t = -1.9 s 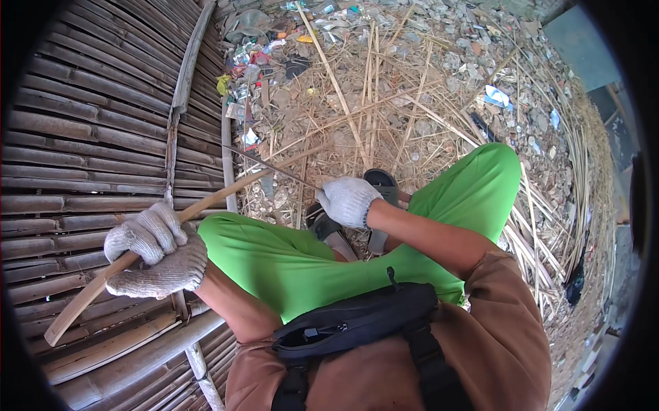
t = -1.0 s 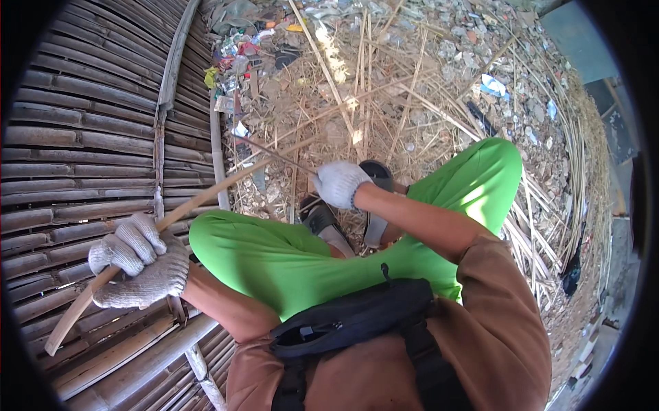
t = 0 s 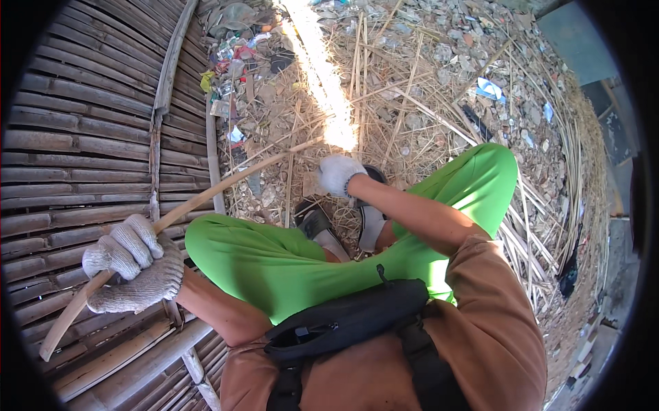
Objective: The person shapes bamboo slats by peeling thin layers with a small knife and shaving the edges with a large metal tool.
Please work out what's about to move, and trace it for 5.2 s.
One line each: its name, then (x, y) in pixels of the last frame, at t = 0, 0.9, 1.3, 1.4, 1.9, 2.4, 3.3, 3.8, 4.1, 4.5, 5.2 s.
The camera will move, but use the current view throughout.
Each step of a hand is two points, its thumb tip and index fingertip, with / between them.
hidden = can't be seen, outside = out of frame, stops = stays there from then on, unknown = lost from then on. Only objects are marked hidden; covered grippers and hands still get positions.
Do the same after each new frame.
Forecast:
long bamboo slat: (183, 210) (172, 194) (176, 197) (173, 197) (171, 202) (171, 213) (177, 191) (177, 183) (177, 177) (175, 180) (179, 172)
large metal machete: (297, 156) (219, 170) (195, 185) (209, 185) (229, 182) (250, 179) (292, 161) (319, 157) (278, 154) (278, 152) (286, 148)
left hand: (87, 303)/(119, 266) (60, 250)/(84, 198) (62, 255)/(88, 208) (64, 258)/(87, 211) (68, 264)/(86, 210) (78, 276)/(95, 223) (63, 261)/(84, 213) (60, 239)/(89, 199) (52, 231)/(85, 200) (55, 223)/(80, 190) (52, 228)/(83, 192)
right hand: (330, 174)/(335, 174) (275, 197)/(288, 198) (255, 215)/(267, 210) (266, 214)/(276, 207) (276, 211)/(288, 206) (289, 206)/(299, 204) (307, 187)/(318, 191) (332, 181)/(338, 184) (303, 179)/(312, 183) (312, 181)/(318, 183) (306, 178)/(312, 179)

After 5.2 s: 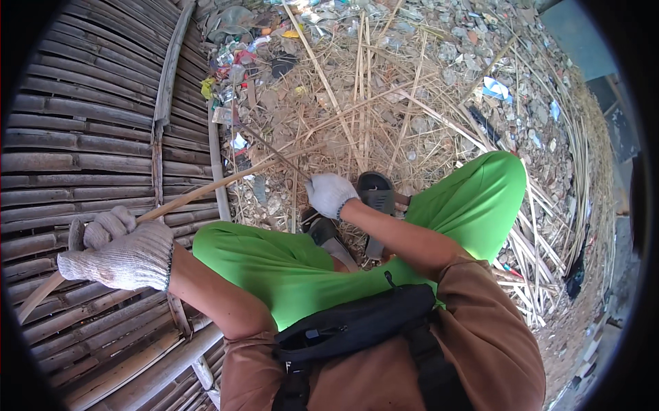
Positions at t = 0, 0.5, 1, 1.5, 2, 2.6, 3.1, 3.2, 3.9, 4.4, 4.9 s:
long bamboo slat: (175, 203) (168, 189) (166, 193) (174, 192) (173, 190) (171, 202) (178, 199) (176, 203) (167, 171) (170, 168) (167, 166)
large metal machete: (285, 160) (291, 163) (245, 162) (230, 168) (224, 168) (205, 183) (227, 178) (300, 165) (303, 161) (325, 158) (328, 160)
left hand: (59, 269)/(83, 231) (59, 231)/(76, 198) (52, 253)/(70, 195) (52, 253)/(73, 199) (53, 252)/(75, 208) (57, 268)/(78, 218) (58, 268)/(81, 221) (58, 265)/(81, 222) (172, 152)/(192, 141) (180, 149)/(198, 138) (172, 144)/(191, 138)
right hand: (307, 190)/(313, 190) (312, 183)/(319, 186) (278, 193)/(289, 195) (277, 199)/(287, 198) (275, 199)/(288, 200) (273, 210)/(284, 208) (287, 203)/(296, 201) (325, 192)/(331, 192) (319, 185)/(325, 187) (330, 186)/(337, 187) (338, 194)/(341, 192)

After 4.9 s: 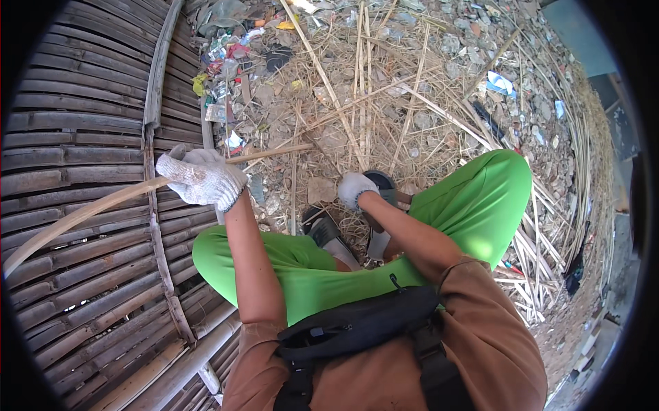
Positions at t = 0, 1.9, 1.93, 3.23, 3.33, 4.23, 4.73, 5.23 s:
long bamboo slat: (160, 182) (160, 190) (159, 192) (160, 163) (161, 162) (159, 172) (152, 181) (161, 168)
large metal machete: (327, 159) (292, 163) (296, 166) (318, 159) (286, 148) (287, 156) (312, 160) (333, 152)
left hand: (163, 159)/(183, 150) (166, 161)/(183, 159) (164, 166)/(182, 165) (169, 154)/(187, 147) (169, 154)/(187, 146) (169, 159)/(182, 156) (160, 166)/(175, 163) (173, 146)/(186, 154)
right hand: (338, 195)/(342, 192) (314, 188)/(319, 189) (310, 189)/(315, 191) (319, 194)/(330, 194) (305, 179)/(313, 186) (308, 185)/(314, 185) (320, 187)/(326, 191) (338, 196)/(345, 199)

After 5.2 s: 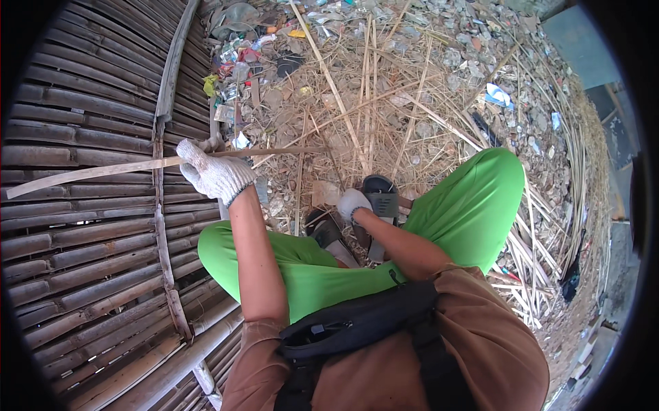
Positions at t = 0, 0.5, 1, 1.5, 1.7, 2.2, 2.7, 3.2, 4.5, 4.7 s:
long bamboo slat: (171, 161) (181, 157) (170, 164) (166, 162) (164, 172) (188, 167) (193, 183) (194, 238) (296, 228) (295, 222)
large metal machete: (332, 159) (343, 159) (314, 171) (332, 157) (350, 114) (465, 112) (462, 178) (462, 178) hidden hidden
small red-handled knife: hidden hidden hidden hidden hidden hidden (432, 242) (451, 227) (347, 148) (344, 162)
left hand: (184, 141)/(196, 150) (195, 136)/(203, 145) (192, 147)/(199, 153) (191, 150)/(200, 143) (179, 160)/(189, 152) (208, 149)/(214, 138) (120, 199)/(114, 174) (79, 343)/(78, 333) (288, 304)/(292, 270) (296, 293)/(303, 266)
right hand: (336, 202)/(343, 205) (347, 203)/(352, 204) (322, 195)/(327, 199) (343, 193)/(349, 190) (351, 128)/(365, 137) (471, 140)/(476, 129) (434, 246)/(439, 236) (451, 234)/(453, 230) (351, 164)/(356, 164) (343, 178)/(349, 169)

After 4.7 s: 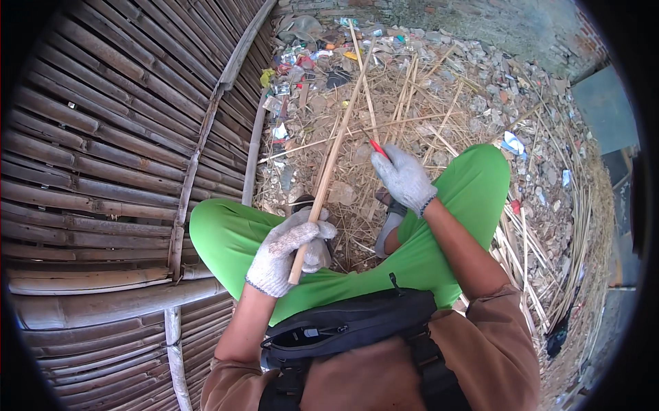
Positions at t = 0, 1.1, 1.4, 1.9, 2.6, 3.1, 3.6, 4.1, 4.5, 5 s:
long bamboo slat: (329, 167) (347, 150) (349, 156) (349, 152) (348, 151) (346, 153) (347, 158) (346, 153) (346, 153) (345, 160)
small red-handled knife: (377, 148) (354, 208) (358, 197) (358, 176) (361, 177) (352, 200) (362, 178) (339, 204) (360, 190) (356, 206)
left hand: (311, 226)/(322, 212) (338, 213)/(348, 219) (338, 215)/(348, 221) (338, 224)/(348, 229) (336, 220)/(346, 226) (338, 224)/(346, 228) (341, 228)/(346, 229) (339, 225)/(343, 225) (335, 224)/(343, 224) (343, 226)/(349, 226)
right hand: (373, 157)/(379, 158) (353, 207)/(362, 207) (355, 198)/(364, 199) (358, 179)/(367, 181) (360, 180)/(369, 181) (354, 202)/(363, 202) (362, 185)/(369, 186) (347, 211)/(354, 207) (287, 263)/(297, 243) (353, 211)/(365, 209)

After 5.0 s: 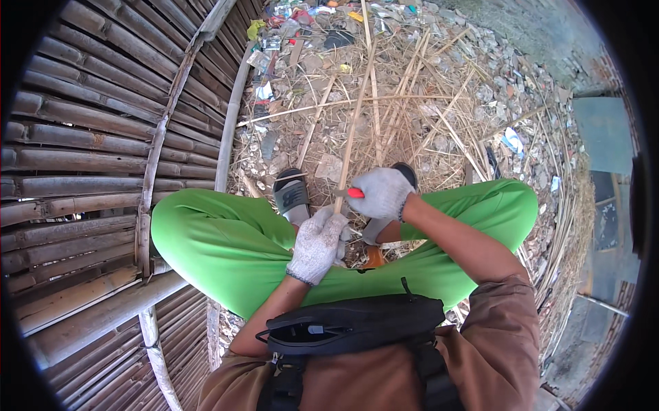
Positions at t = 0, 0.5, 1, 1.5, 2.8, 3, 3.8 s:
long bamboo slat: (350, 139) (348, 128) (350, 127) (350, 133) stops
small red-handled knife: (355, 193) (344, 176) (341, 176) (377, 162) (364, 127) (346, 170) (366, 118)
left hand: (343, 220)/(347, 218) (333, 211)/(336, 210) (333, 213)/(334, 210) (337, 218)/(340, 217) (331, 210)/(341, 214) (328, 209)/(339, 213) (329, 215)/(342, 220)
right hand: (352, 199)/(364, 197) (350, 184)/(356, 181) (345, 178)/(352, 175) (377, 163)/(385, 168) (363, 133)/(370, 135) (345, 175)/(352, 177) (366, 124)/(374, 123)

